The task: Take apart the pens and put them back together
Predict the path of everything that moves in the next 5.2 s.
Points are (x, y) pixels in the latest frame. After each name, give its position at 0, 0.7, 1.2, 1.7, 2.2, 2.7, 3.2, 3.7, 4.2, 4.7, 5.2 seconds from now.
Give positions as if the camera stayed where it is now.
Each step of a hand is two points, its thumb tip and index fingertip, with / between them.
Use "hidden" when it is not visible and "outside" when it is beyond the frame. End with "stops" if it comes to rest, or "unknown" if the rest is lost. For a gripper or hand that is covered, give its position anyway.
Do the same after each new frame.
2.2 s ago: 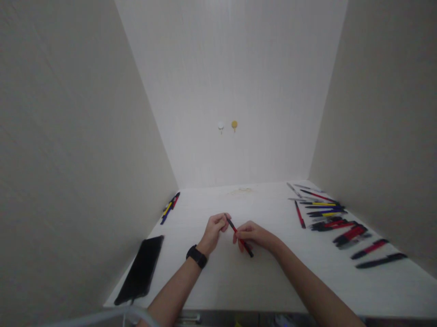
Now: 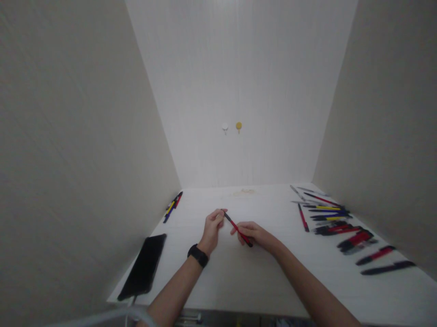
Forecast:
red pen barrel: (240, 232) (239, 232) (239, 230) (241, 223) (246, 224) (244, 224) (246, 223) (246, 223) (244, 226) (247, 224) (249, 223)
black pen grip section: (229, 218) (229, 217) (230, 219) (230, 216) (230, 215) (219, 211) (216, 217) (219, 222) (220, 224) stops
small pen spring: hidden hidden hidden hidden hidden hidden hidden hidden (229, 215) (211, 216) hidden
left hand: (224, 212)/(227, 213) (225, 211)/(228, 210) (226, 213)/(225, 217) (227, 212)/(228, 211) (226, 211)/(225, 213) (215, 207)/(215, 210) (220, 213)/(221, 214) (222, 221)/(222, 221) (229, 215)/(231, 213) (210, 220)/(215, 220) (214, 222)/(216, 218)
right hand: (238, 229)/(233, 235) (237, 227)/(232, 233) (235, 231)/(239, 231) (239, 223)/(239, 225) (239, 221)/(241, 223) (239, 222)/(240, 225) (240, 220)/(241, 222) (241, 220)/(242, 223) (239, 223)/(241, 226) (241, 222)/(243, 225) (244, 220)/(245, 224)

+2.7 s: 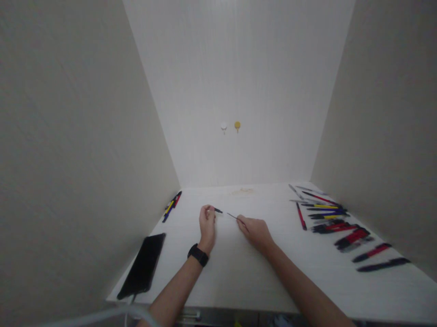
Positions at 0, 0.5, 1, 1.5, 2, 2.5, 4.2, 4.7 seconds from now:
red pen barrel: (242, 223) (245, 222) (244, 222) (243, 225) (246, 223) (248, 221) (245, 226) (251, 219)
black pen grip section: (218, 210) (215, 216) (219, 221) stops
thin ink refill: (232, 216) (234, 213) (234, 214) (233, 217) (235, 216) (239, 214) (203, 208) (228, 217)
small pen spring: hidden hidden hidden (228, 214) (210, 215) hidden hidden hidden
left hand: (214, 206)/(214, 209) (219, 212)/(220, 213) (221, 220)/(221, 220) (228, 214)/(230, 212) (210, 219)/(214, 219) (214, 220)/(215, 217) (199, 207)/(203, 206) (229, 222)/(232, 220)
right hand: (238, 221)/(239, 224) (239, 219)/(240, 221) (240, 219)/(241, 221) (238, 222)/(240, 225) (240, 220)/(242, 224) (243, 218)/(244, 223) (239, 224)/(243, 229) (247, 213)/(249, 218)

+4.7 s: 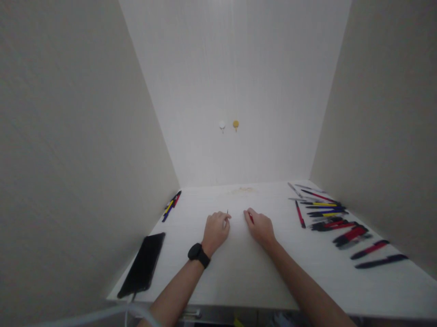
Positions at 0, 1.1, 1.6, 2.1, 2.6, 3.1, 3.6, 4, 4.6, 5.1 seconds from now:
red pen barrel: (250, 217) (239, 217) (233, 214) (232, 216) (220, 210) (223, 210) (232, 211) (239, 214) (239, 213) (247, 212)
left hand: (228, 221)/(232, 219) (231, 217)/(232, 213) (226, 214)/(227, 213) (226, 214)/(229, 217) (213, 209)/(216, 213) (215, 208)/(216, 211) (224, 213)/(224, 217) (232, 219)/(231, 218) (228, 218)/(232, 219) (226, 213)/(226, 215)
right hand: (246, 212)/(248, 217) (239, 219)/(237, 217) (241, 214)/(241, 215) (240, 216)/(239, 217) (246, 213)/(245, 213) (253, 216)/(252, 219) (242, 212)/(240, 209) (241, 213)/(240, 212) (243, 211)/(243, 211) (246, 213)/(247, 214)

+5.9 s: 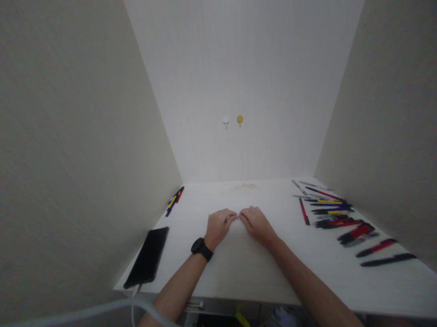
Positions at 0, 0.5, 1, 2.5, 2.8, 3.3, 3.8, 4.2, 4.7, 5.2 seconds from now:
left hand: (236, 216)/(238, 218) (225, 208)/(226, 207) (229, 216)/(228, 216) (205, 210)/(200, 217) (206, 208)/(201, 217) (203, 207)/(201, 215) (204, 208)/(201, 217) (225, 210)/(223, 211) (230, 218)/(229, 219) (227, 216)/(230, 217)
right hand: (241, 216)/(240, 219) (267, 211)/(269, 212) (261, 216)/(263, 218) (275, 214)/(275, 218) (275, 214)/(274, 218) (275, 214)/(275, 218) (275, 215)/(274, 217) (275, 216)/(275, 218) (264, 209)/(265, 213) (265, 213)/(264, 214)

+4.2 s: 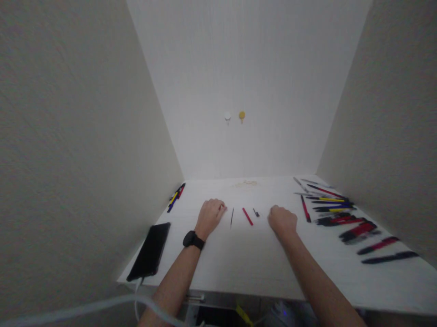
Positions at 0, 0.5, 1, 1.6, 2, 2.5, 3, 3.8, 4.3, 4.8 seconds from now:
left hand: (226, 207)/(224, 208) (231, 215)/(230, 215) (228, 213)/(231, 213) (226, 207)/(229, 207) (228, 207)/(230, 208) (229, 207)/(231, 209) (232, 209)/(233, 211) (234, 211)/(236, 212) (230, 206)/(230, 207) (224, 203)/(226, 204)
right hand: (276, 213)/(276, 215) (265, 206)/(266, 210) (266, 210)/(265, 211) (273, 212)/(268, 209) (255, 204)/(249, 204) (245, 208)/(242, 209) (242, 209)/(241, 212) (243, 211)/(241, 215) (253, 203)/(252, 208) (248, 211)/(247, 213)

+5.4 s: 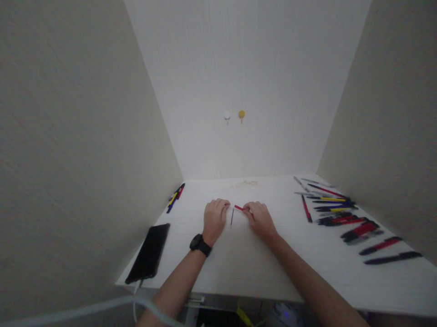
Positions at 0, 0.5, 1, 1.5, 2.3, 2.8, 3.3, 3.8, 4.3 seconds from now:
red pen barrel: (242, 209) (240, 209) (248, 204) (251, 202) (255, 199) (256, 200) (244, 205) (243, 209) (246, 204)
left hand: (228, 206)/(230, 207) (231, 208)/(234, 207) (227, 206)/(228, 207) (233, 216)/(234, 218) (234, 215)/(236, 216) (238, 219)/(239, 218) (233, 209)/(233, 200) (237, 215)/(240, 215) (235, 212)/(238, 219)
right hand: (246, 210)/(244, 211) (244, 211)/(243, 212) (249, 204)/(248, 206) (252, 200)/(254, 202) (257, 198)/(255, 201) (258, 198)/(254, 200) (246, 206)/(244, 206) (244, 209)/(244, 206) (248, 204)/(246, 201)

